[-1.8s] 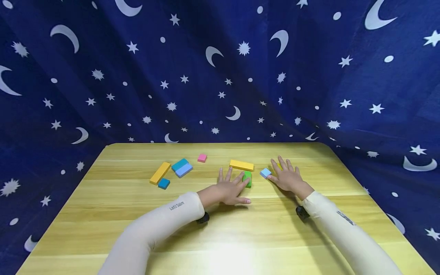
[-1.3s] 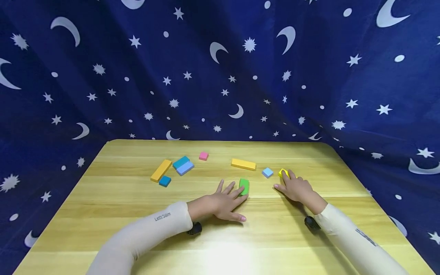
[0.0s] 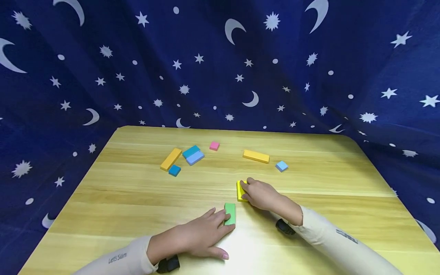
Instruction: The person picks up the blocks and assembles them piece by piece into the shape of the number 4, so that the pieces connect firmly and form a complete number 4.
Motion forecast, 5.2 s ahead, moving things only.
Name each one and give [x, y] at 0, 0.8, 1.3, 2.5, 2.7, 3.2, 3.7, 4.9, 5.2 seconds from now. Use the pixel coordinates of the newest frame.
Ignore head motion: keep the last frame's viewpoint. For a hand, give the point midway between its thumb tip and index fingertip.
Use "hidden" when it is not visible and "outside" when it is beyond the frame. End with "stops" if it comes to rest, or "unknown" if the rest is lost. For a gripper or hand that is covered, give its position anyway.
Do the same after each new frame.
green rectangular block: [230, 214] [228, 223] [228, 223] [229, 218] stops
yellow rectangular block: [242, 191] [230, 193] stops
left hand: [238, 244] [234, 239] [234, 235] [234, 227] stops
right hand: [246, 192] [234, 196] [236, 197] [234, 196] [234, 196] [234, 197] [234, 196] [285, 162] [285, 163]

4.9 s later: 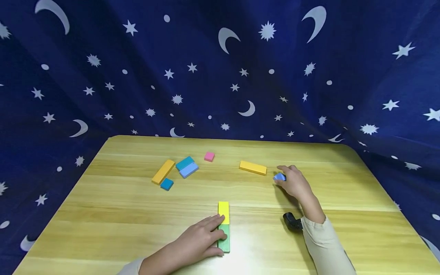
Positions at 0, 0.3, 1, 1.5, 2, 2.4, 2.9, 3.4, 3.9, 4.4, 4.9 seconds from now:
small light blue square block: [280, 177] [279, 178] [275, 182] [264, 186] [253, 185] [240, 186] [228, 189] [223, 194] [223, 197] stops
right hand: [283, 175] [284, 176] [281, 183] [268, 186] [257, 187] [243, 187] [231, 191] [227, 195] stops

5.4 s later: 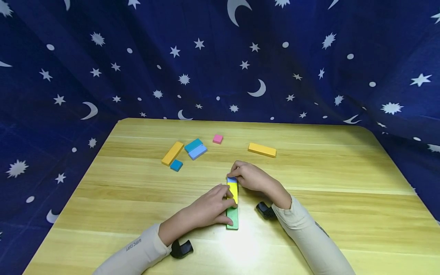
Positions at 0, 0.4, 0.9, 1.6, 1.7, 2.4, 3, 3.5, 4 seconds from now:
light blue rectangular block: [197, 152] [197, 152] [197, 152] [197, 152] [197, 152] [197, 151] [220, 156] [222, 157] [234, 162]
left hand: [239, 220] [239, 218] [242, 211] stops
right hand: [234, 178] [235, 178] [236, 176] [235, 173] [233, 171] [211, 153] [232, 160] [224, 158] [236, 162]

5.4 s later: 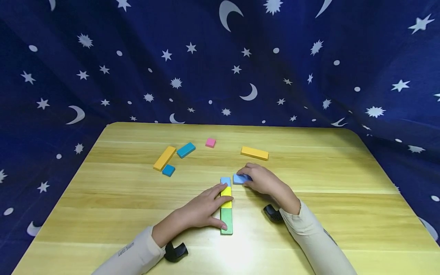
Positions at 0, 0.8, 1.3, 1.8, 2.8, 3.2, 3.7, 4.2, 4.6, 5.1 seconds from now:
long orange block: [254, 153] [254, 153] [254, 153] [254, 153] [254, 153] [254, 153] [254, 153] [254, 153] [254, 154] [247, 162]
right hand: [245, 180] [244, 183] [242, 184] [242, 184] [242, 184] [242, 184] [244, 179] [264, 161] [264, 162] [256, 166]

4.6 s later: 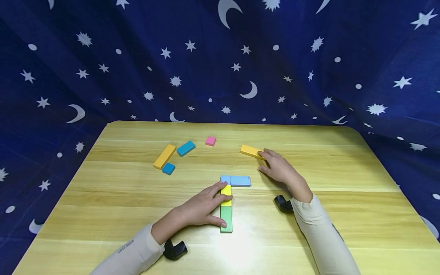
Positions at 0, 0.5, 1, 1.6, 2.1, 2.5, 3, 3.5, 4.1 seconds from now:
long orange block: [254, 152] [247, 160] [236, 158] [226, 163] stops
right hand: [264, 160] [256, 164] [242, 164] [232, 167] [232, 168] [232, 169] [232, 172] [230, 177] [230, 182]

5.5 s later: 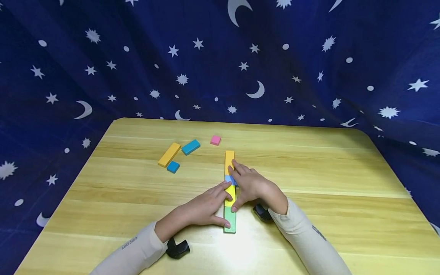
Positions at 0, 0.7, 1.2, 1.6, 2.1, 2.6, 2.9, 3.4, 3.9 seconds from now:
teal rectangular block: [190, 147] [190, 147] [190, 147] [190, 147] [190, 147] [190, 147] [190, 147] [194, 146] [200, 155]
left hand: [235, 215] [230, 201] [227, 195] [225, 194] [218, 186] [211, 168] [209, 158] [204, 147] [209, 156]

